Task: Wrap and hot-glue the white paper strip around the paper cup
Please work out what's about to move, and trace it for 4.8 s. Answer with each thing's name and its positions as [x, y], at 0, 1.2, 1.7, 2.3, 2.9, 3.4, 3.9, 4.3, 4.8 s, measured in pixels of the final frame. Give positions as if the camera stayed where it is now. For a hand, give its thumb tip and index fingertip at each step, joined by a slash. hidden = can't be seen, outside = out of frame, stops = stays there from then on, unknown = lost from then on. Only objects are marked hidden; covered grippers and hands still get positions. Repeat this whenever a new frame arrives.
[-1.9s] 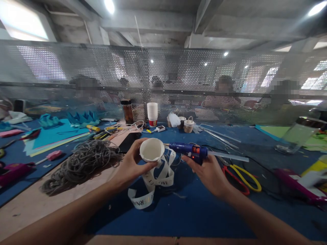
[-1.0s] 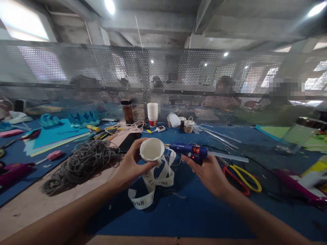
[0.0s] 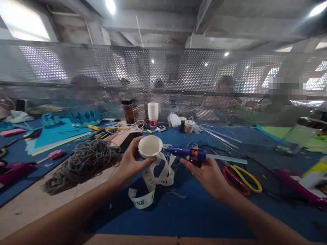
blue hot glue gun: [190, 154] [192, 152] [195, 151] [195, 153] [203, 140] [202, 143] [204, 148] [207, 156] [207, 156]
left hand: [156, 156]/[149, 138] [155, 156]/[150, 139] [155, 159]/[153, 142] [154, 156]/[152, 140] [154, 154]/[152, 141] [156, 158]/[153, 142] [155, 160]/[154, 142] [156, 160]/[152, 142] [157, 160]/[155, 145]
right hand: [183, 160]/[185, 160] [183, 158]/[187, 163] [184, 157]/[185, 160] [182, 159]/[184, 162] [193, 143]/[196, 159] [203, 144]/[204, 136] [210, 149]/[209, 139] [194, 145]/[192, 143] [165, 159]/[169, 160]

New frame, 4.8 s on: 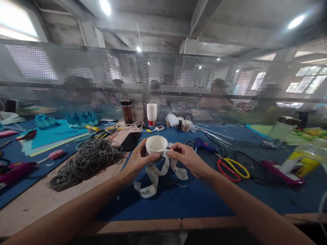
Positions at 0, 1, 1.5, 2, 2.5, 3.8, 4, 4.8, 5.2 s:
yarn-wrapped paper cup: [156, 148] [159, 151] [158, 151] [159, 153] [159, 154] [168, 155] stops
left hand: [161, 154]/[158, 141] [159, 154]/[158, 142] [158, 155]/[158, 142] [158, 157]/[159, 143] [157, 159]/[160, 144] [159, 150]/[156, 142] [158, 152]/[159, 147] [158, 155]/[163, 153] [158, 155]/[162, 153]
right hand: [168, 152]/[170, 154] [171, 149]/[173, 151] [173, 149]/[174, 151] [173, 149]/[174, 150] [173, 149]/[174, 150] [175, 145]/[172, 139] [175, 146]/[172, 140] [173, 148]/[172, 142] [172, 149]/[172, 142]

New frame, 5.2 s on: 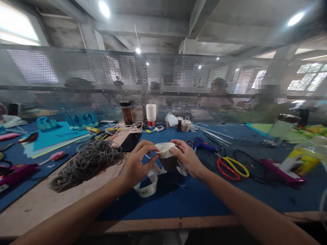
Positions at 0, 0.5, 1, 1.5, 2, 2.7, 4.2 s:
white strip with black lettering: [155, 170] [156, 171] [157, 171] [156, 172] [155, 174] [155, 175] [154, 180]
left hand: [156, 155]/[160, 152] [159, 156]/[162, 154] [159, 157]/[162, 153] [159, 156]/[162, 151] [166, 157]/[163, 143] [166, 156]/[162, 146] [168, 163]/[163, 148]
right hand: [170, 149]/[171, 141] [169, 151]/[171, 142] [168, 152]/[172, 142] [168, 152]/[172, 142] [169, 150]/[171, 141] [172, 154]/[168, 148] [164, 162]/[161, 161]

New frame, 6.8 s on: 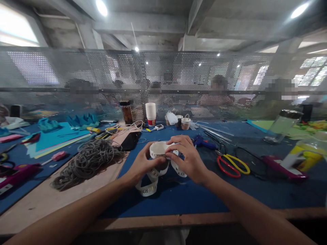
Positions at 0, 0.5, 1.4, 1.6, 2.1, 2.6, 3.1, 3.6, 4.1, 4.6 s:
yarn-wrapped paper cup: [159, 152] [161, 153] [162, 153] [162, 153] [163, 152] [163, 151] [162, 149] [158, 147] stops
left hand: [166, 158]/[162, 145] [168, 161]/[163, 146] [162, 152]/[164, 147] [163, 154]/[164, 146] [162, 153]/[160, 141] [162, 153]/[158, 143] [163, 156]/[158, 141] [162, 153]/[157, 139] [161, 153]/[153, 137] [162, 151]/[153, 137]
right hand: [168, 154]/[166, 152] [166, 157]/[162, 155] [166, 153]/[169, 138] [166, 153]/[169, 138] [166, 154]/[171, 138] [166, 155]/[171, 139] [165, 155]/[172, 137] [169, 152]/[171, 138] [168, 153]/[170, 150] [188, 136]/[186, 136]

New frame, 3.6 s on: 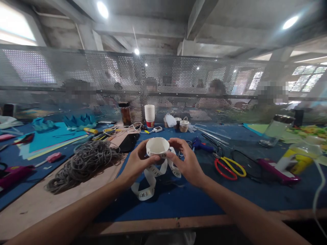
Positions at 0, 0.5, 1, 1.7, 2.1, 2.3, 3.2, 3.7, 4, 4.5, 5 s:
yarn-wrapped paper cup: [157, 149] [155, 148] [155, 148] [157, 150] [156, 148] [157, 144] [153, 146] [156, 150] [155, 149] [152, 146] [150, 144]
blue hot glue gun: [201, 145] [201, 145] [200, 144] [199, 143] [197, 127] [192, 125] [188, 145] [182, 146] [180, 148] [181, 147] [182, 150]
left hand: [161, 156]/[156, 141] [160, 155]/[152, 139] [161, 153]/[152, 139] [162, 158]/[154, 141] [161, 155]/[153, 137] [161, 152]/[155, 135] [157, 154]/[151, 136] [161, 158]/[155, 140] [161, 156]/[155, 139] [159, 153]/[150, 137] [156, 151]/[147, 135]
right hand: [168, 154]/[170, 141] [167, 155]/[169, 152] [187, 139]/[185, 138] [203, 147]/[204, 143] [198, 133]/[198, 129] [189, 132]/[189, 132] [182, 153]/[184, 153] [176, 155]/[174, 156] [176, 159]/[172, 158] [176, 155]/[174, 156] [179, 157]/[179, 154]

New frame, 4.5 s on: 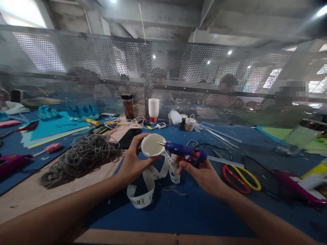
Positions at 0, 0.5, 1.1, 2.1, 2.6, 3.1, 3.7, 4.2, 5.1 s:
right hand: [180, 161]/[177, 161] [184, 163]/[183, 160] [184, 162]/[185, 161] [183, 161]/[186, 161] [182, 162]/[186, 163] [182, 163]/[185, 165] [182, 163]/[186, 165] [183, 160]/[187, 161] [184, 159]/[188, 161]

